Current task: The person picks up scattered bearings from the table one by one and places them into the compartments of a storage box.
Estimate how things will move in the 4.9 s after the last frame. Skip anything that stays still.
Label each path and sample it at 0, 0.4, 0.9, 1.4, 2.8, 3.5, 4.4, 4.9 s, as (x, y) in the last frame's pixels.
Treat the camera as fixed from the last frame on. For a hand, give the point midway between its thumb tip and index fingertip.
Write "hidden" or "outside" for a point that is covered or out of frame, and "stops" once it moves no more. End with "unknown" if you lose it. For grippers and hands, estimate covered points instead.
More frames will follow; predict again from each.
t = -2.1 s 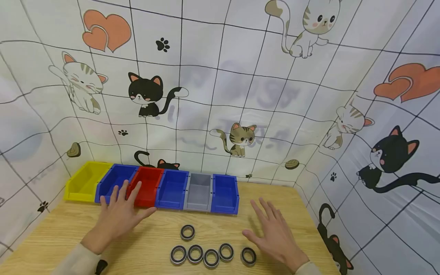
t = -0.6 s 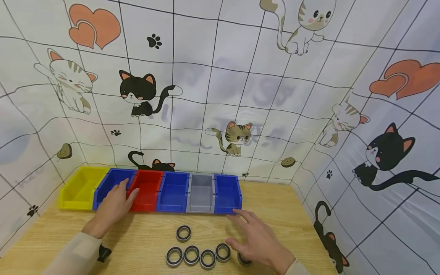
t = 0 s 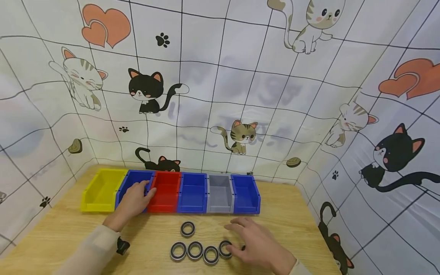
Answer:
multicolored six-compartment storage box: (177, 192) (187, 194) (198, 198) (203, 203) stops
black and silver bearing: (247, 254) (247, 254) (247, 254) (247, 254) (251, 248) (269, 219) (267, 206) (268, 207)
left hand: (153, 186) (164, 188) (174, 191) (178, 195) stops
right hand: (228, 238) (233, 245) (242, 251) (238, 257) (246, 254) (264, 222) (268, 210) (268, 208)

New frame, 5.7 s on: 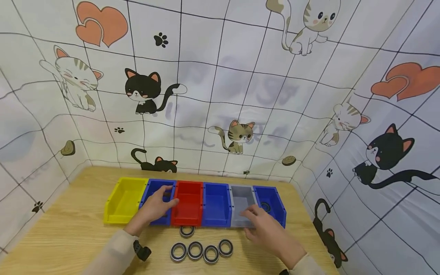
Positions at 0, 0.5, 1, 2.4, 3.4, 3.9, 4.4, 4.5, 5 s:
black and silver bearing: (225, 247) (225, 247) (224, 248) (229, 240) (244, 208) (241, 205) stops
right hand: (245, 223) (223, 245) (218, 253) (225, 244) (242, 210) (240, 207) stops

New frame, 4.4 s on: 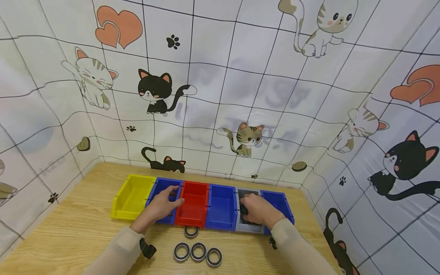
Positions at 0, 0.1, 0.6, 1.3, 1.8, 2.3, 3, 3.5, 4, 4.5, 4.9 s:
black and silver bearing: (214, 257) (214, 257) (214, 257) (214, 257) (214, 257) (214, 257) (213, 256) (213, 256) (213, 256) (215, 251) (216, 245)
right hand: (245, 212) (245, 212) (245, 210) (242, 215) (227, 234) (211, 256) (210, 261) (211, 262) (211, 261) (213, 256) (215, 250)

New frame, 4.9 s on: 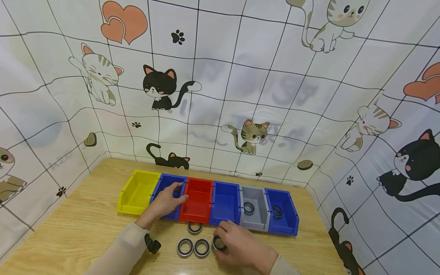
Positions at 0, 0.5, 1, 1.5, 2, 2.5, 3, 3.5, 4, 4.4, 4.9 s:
black and silver bearing: (219, 242) (221, 234) (222, 220) (224, 208) (223, 205) stops
right hand: (218, 247) (220, 237) (222, 223) (224, 211) (223, 207) (221, 206) (222, 206) (226, 201) (242, 194) stops

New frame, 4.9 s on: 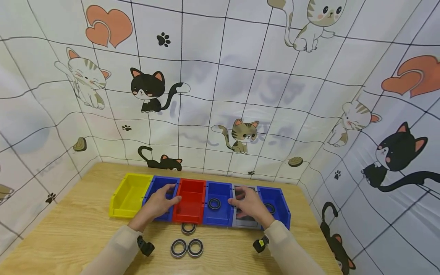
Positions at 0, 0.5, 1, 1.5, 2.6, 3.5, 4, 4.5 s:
black and silver bearing: (195, 247) (195, 247) (195, 247) (195, 247) (196, 248) (196, 248) (198, 245) (194, 234)
left hand: (181, 191) (180, 195) (189, 214) (203, 243) (202, 255) (203, 256) (205, 252) (201, 240)

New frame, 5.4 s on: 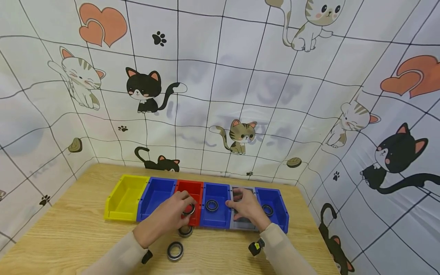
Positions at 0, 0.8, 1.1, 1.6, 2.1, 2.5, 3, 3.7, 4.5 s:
black and silver bearing: (175, 251) (175, 251) (175, 251) (175, 251) (175, 251) (175, 251) (175, 250) (175, 250) (169, 237)
left hand: (194, 212) (195, 205) (196, 205) (196, 210) (192, 236) (185, 255) (183, 256) (183, 256) (178, 242)

